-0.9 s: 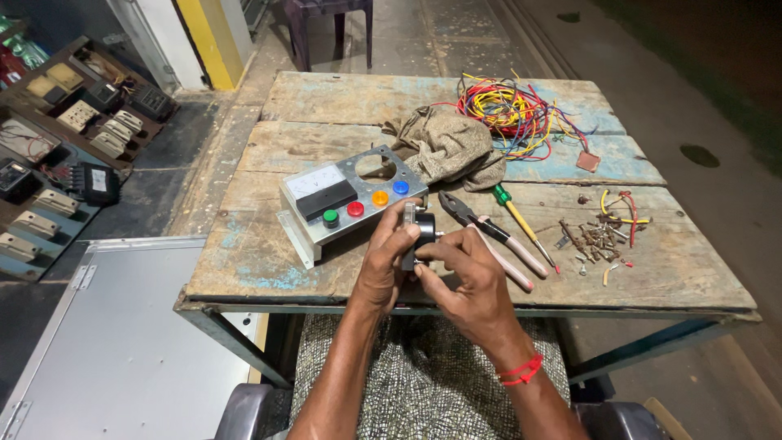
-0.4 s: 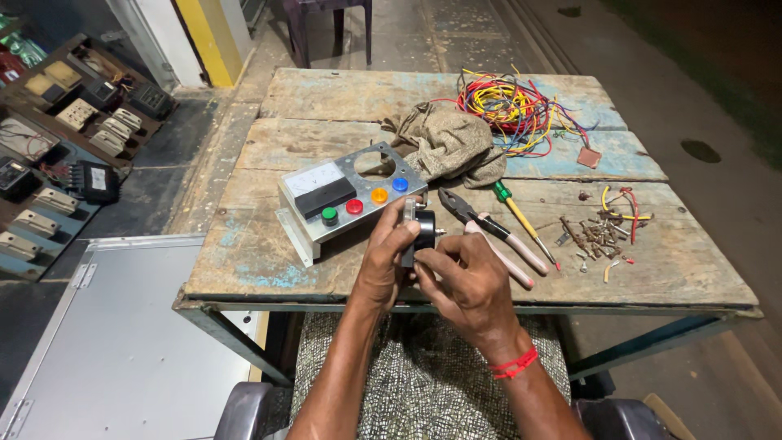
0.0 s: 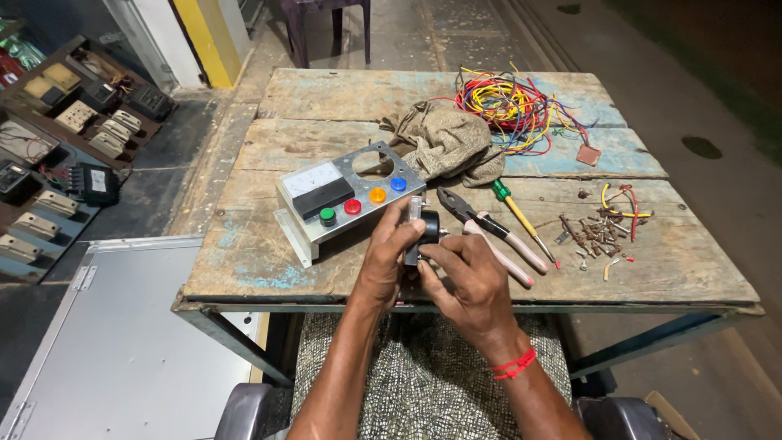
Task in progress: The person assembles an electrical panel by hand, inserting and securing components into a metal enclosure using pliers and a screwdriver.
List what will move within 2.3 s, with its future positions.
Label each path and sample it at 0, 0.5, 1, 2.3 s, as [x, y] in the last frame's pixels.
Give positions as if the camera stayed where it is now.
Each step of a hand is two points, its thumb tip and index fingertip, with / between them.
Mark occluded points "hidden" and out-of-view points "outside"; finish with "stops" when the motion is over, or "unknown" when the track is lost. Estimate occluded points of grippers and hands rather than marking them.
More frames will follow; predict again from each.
panel meter with black round back: [420, 229] [425, 229] [431, 231] [436, 231]
left hand: [417, 224]/[422, 197] [421, 224]/[425, 200] [428, 226]/[434, 202] [437, 226]/[445, 207]

